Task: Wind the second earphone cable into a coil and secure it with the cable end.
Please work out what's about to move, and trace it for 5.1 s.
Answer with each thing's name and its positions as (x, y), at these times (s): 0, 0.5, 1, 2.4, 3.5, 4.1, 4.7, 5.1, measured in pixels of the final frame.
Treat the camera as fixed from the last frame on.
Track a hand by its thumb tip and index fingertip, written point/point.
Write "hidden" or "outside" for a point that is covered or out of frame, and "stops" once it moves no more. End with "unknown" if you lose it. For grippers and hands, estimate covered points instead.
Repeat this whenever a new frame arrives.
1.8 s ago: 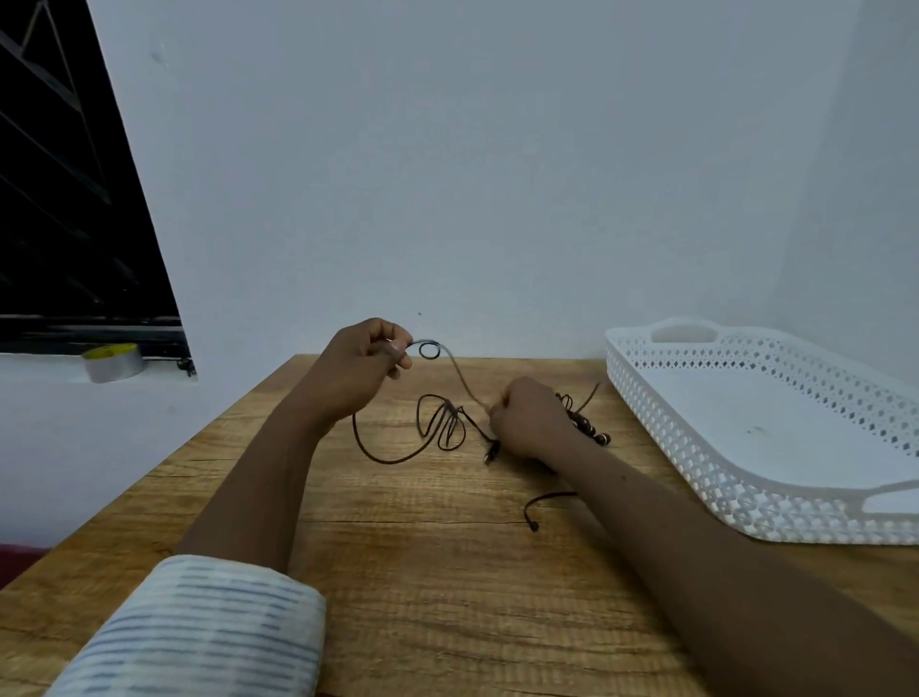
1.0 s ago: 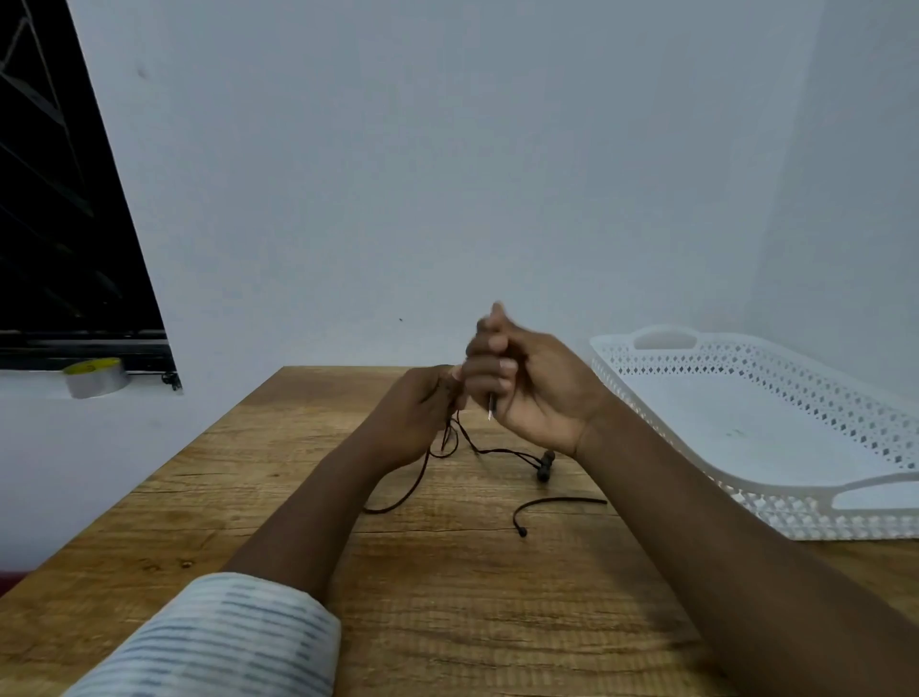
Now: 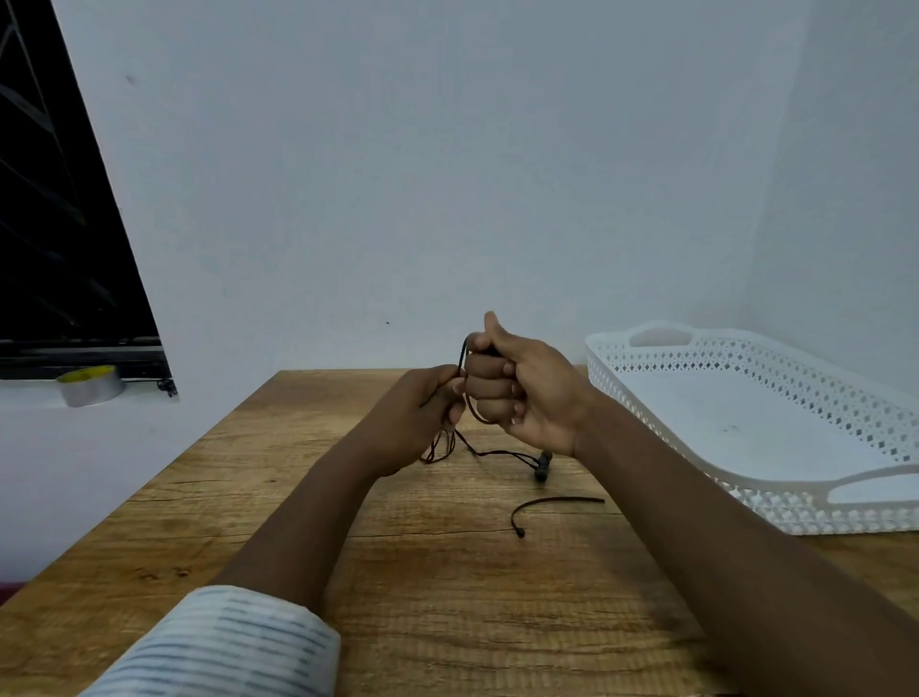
black wired earphones: (464, 408) (484, 397) (463, 411) (463, 413) (442, 466) (477, 330) (433, 419) (469, 402)
left hand: (463, 382)/(471, 415) (473, 404)/(487, 427) (439, 359)/(449, 380) (436, 358)/(442, 397) (458, 389)/(459, 424) (473, 394)/(483, 436) (458, 375)/(451, 416) (465, 367)/(464, 381)
right hand: (489, 308)/(484, 343) (493, 354)/(490, 379) (463, 343)/(463, 385) (463, 349)/(470, 387) (462, 380)/(465, 420) (515, 276)/(503, 297) (462, 370)/(472, 401) (471, 347)/(478, 383)

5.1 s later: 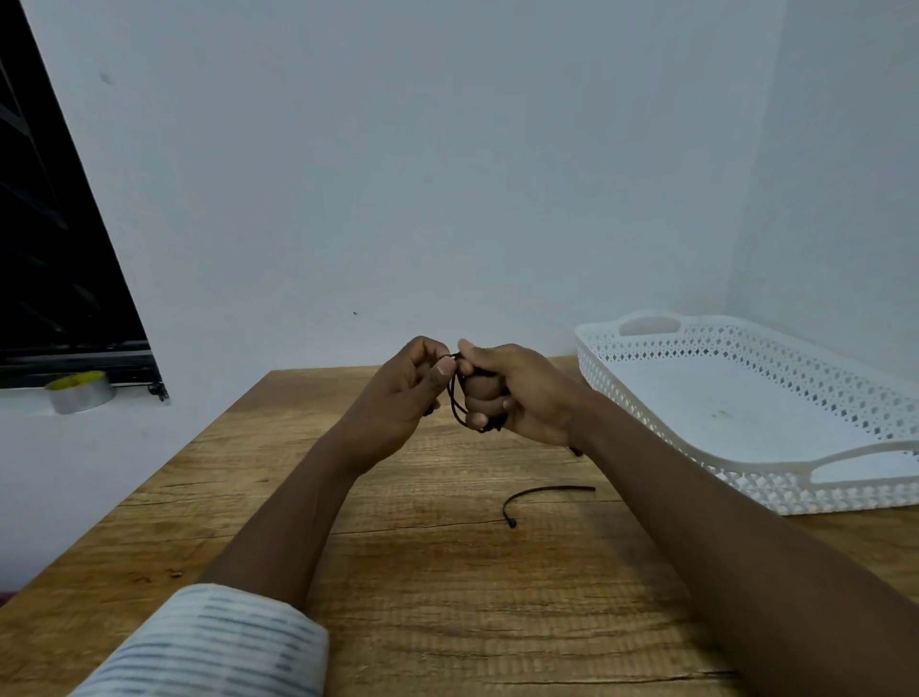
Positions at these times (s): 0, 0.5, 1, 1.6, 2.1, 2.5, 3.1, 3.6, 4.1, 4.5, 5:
black wired earphones: (458, 395) (472, 381) (446, 380) (461, 373) (463, 378) (456, 387) (441, 375) (450, 369) (478, 387) (471, 384) (466, 370)
black cable tie: (538, 489) (538, 489) (538, 489) (538, 489) (538, 489) (538, 489) (535, 488) (527, 488) (505, 395) (460, 387) (462, 384)
left hand: (452, 361)/(452, 375) (445, 350)/(462, 387) (478, 383)/(474, 404) (468, 377)/(469, 409) (468, 374)/(492, 398) (452, 362)/(469, 404) (429, 360)/(444, 403) (436, 359)/(452, 404) (467, 375)/(476, 422) (458, 370)/(472, 416) (446, 356)/(452, 376)
right hand: (458, 341)/(465, 376) (455, 326)/(450, 370) (461, 344)/(450, 377) (474, 334)/(464, 366) (477, 335)/(471, 369) (477, 338)/(471, 371) (532, 481)/(528, 475) (505, 475)/(506, 473) (505, 393)/(501, 404) (480, 389)/(471, 395) (475, 388)/(464, 389)

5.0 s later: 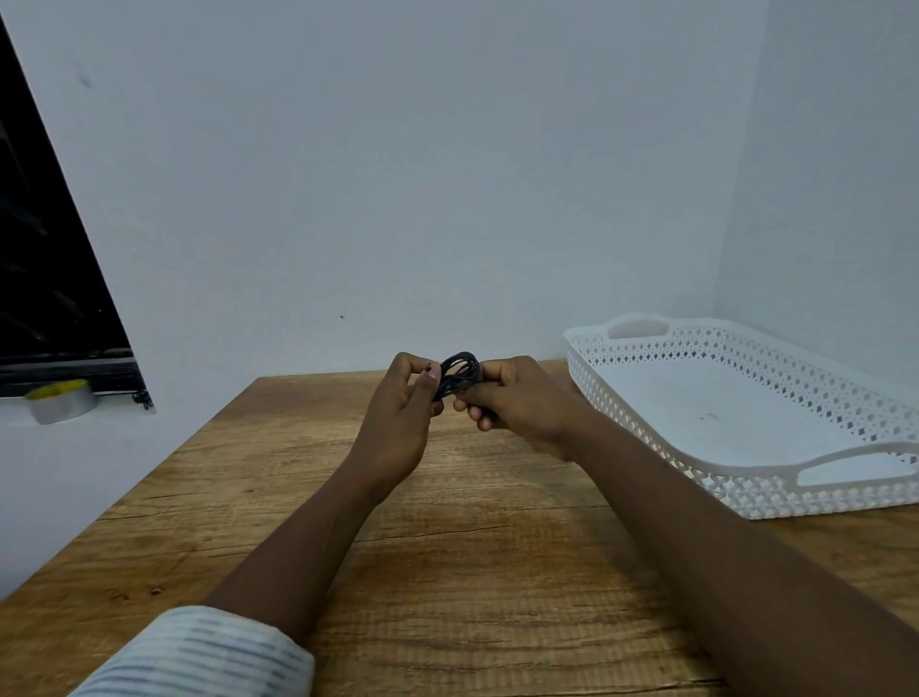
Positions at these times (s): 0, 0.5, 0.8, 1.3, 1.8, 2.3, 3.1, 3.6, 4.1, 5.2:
black wired earphones: (454, 377) (432, 384) (429, 400) (436, 396) (440, 403) (441, 401) (440, 405) (443, 410) stops
black cable tie: (449, 391) (412, 373) (420, 383) (450, 366) (431, 375) (431, 376) (430, 378) stops
left hand: (433, 362)/(440, 382) (411, 380)/(425, 399) (418, 388)/(430, 409) (429, 367)/(427, 408) (432, 373)/(431, 408) (431, 373)/(423, 412) (428, 380)/(421, 415) (432, 382)/(424, 417) (429, 384)/(439, 394) (429, 382)/(416, 422)
right hand: (463, 394)/(452, 396) (445, 385)/(439, 378) (438, 402)/(434, 397) (446, 369)/(451, 357) (448, 372)/(432, 375) (448, 373)/(434, 379) (450, 377)/(438, 383) (450, 381)/(439, 388) (455, 385)/(445, 401) (449, 382)/(434, 385)

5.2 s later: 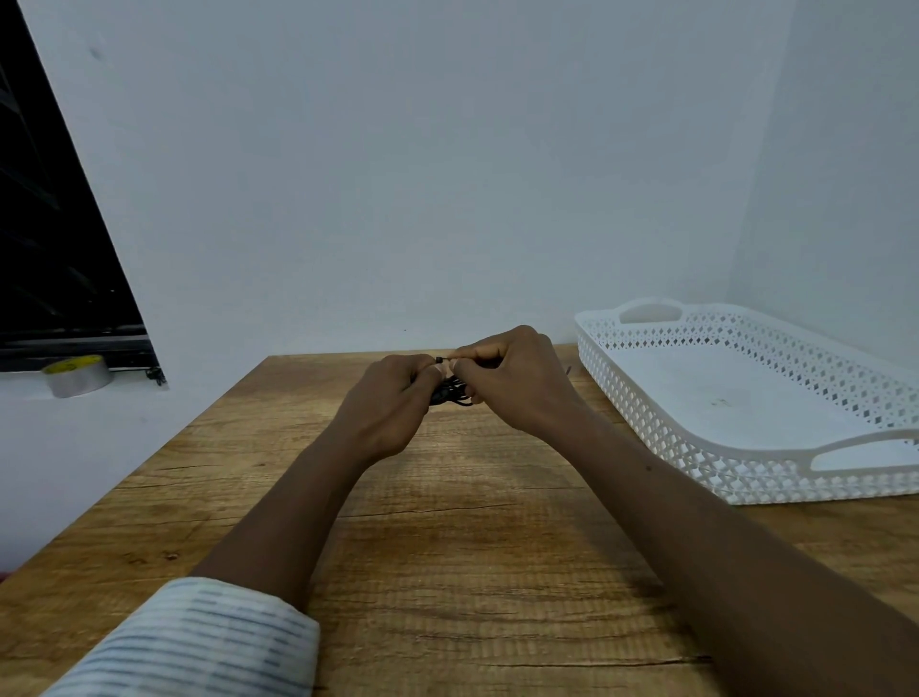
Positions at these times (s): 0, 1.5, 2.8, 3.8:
black wired earphones: (449, 391) (451, 389) (445, 376) (445, 371)
black cable tie: (445, 359) (444, 355) (441, 340) (439, 333)
left hand: (439, 360)/(425, 400) (439, 359)/(429, 394) (438, 342)/(437, 382) (437, 334)/(425, 379)
right hand: (460, 361)/(444, 364) (461, 353)/(459, 375) (460, 338)/(457, 357) (456, 332)/(457, 355)

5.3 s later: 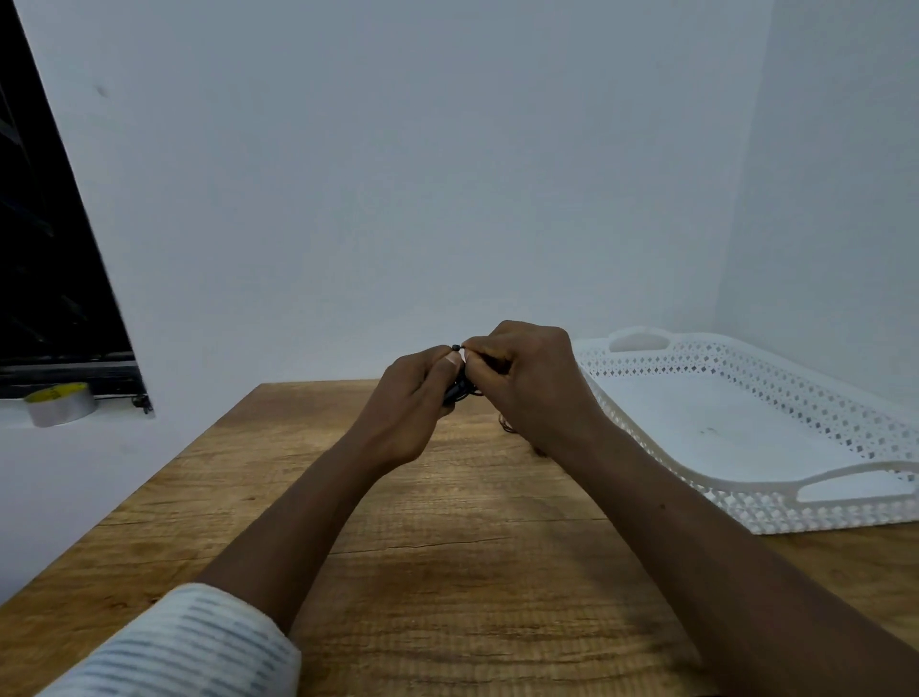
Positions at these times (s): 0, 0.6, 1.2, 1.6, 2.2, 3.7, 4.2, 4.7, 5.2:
black wired earphones: (458, 388) (485, 419) (480, 423) (480, 423) (485, 427) (481, 425) (478, 424) (475, 423) (472, 429)
black cable tie: (458, 348) (482, 384) stops
left hand: (459, 352)/(466, 394) (476, 386)/(491, 419) (473, 387)/(473, 428) (472, 388)/(468, 429) (480, 392)/(478, 433) (477, 386)/(477, 430) (476, 380)/(494, 412) (474, 378)/(503, 387) (474, 376)/(495, 384)
right hand: (478, 352)/(483, 380) (493, 385)/(491, 398) (487, 390)/(489, 408) (489, 389)/(498, 416) (487, 390)/(498, 414) (484, 388)/(495, 415) (489, 382)/(499, 410) (486, 384)/(489, 402) (484, 385)/(481, 375)

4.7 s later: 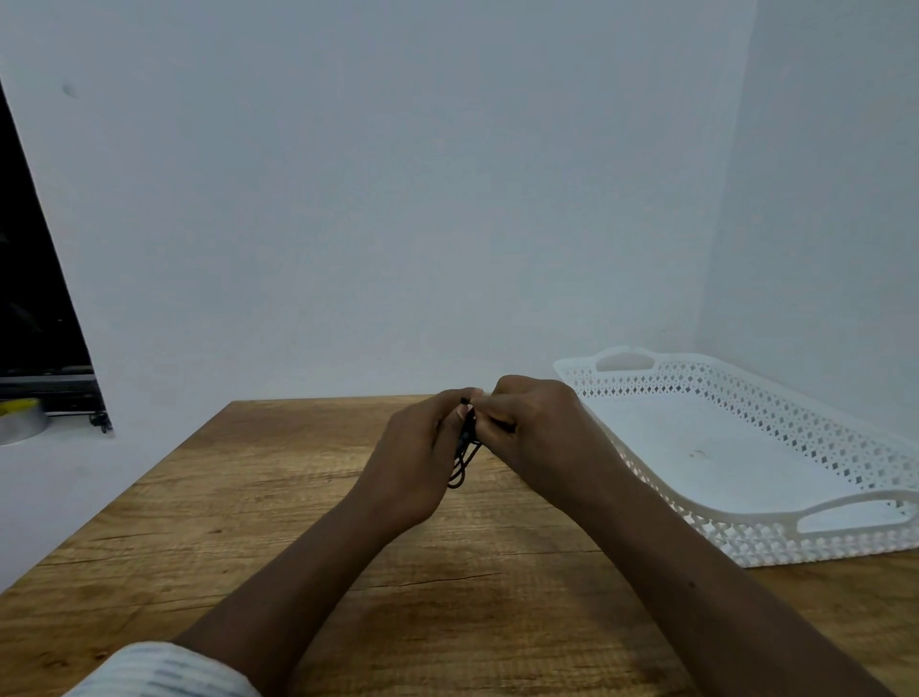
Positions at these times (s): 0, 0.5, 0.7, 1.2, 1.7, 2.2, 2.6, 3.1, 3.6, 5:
black wired earphones: (465, 448) (461, 456) (459, 463) (467, 493) (465, 501) (466, 501) (466, 501) (465, 502) (467, 500) (459, 451)
black cable tie: (467, 404) (472, 406) (470, 409) (471, 449) (464, 461) (470, 453) (469, 452) (467, 451) (466, 452) (469, 420)
left hand: (464, 401)/(495, 410) (464, 399)/(486, 407) (463, 414)/(466, 408) (469, 447)/(472, 448) (464, 463)/(464, 454) (466, 469)/(466, 455) (464, 466)/(468, 459) (460, 469)/(463, 464) (460, 472)/(459, 463) (434, 429)/(433, 425)
right hand: (477, 407)/(479, 426) (475, 408)/(472, 398) (479, 417)/(469, 406) (473, 445)/(468, 427) (467, 455)/(467, 439) (467, 462)/(471, 442) (471, 467)/(473, 445) (463, 465)/(470, 442) (464, 466)/(464, 473) (490, 400)/(475, 416)

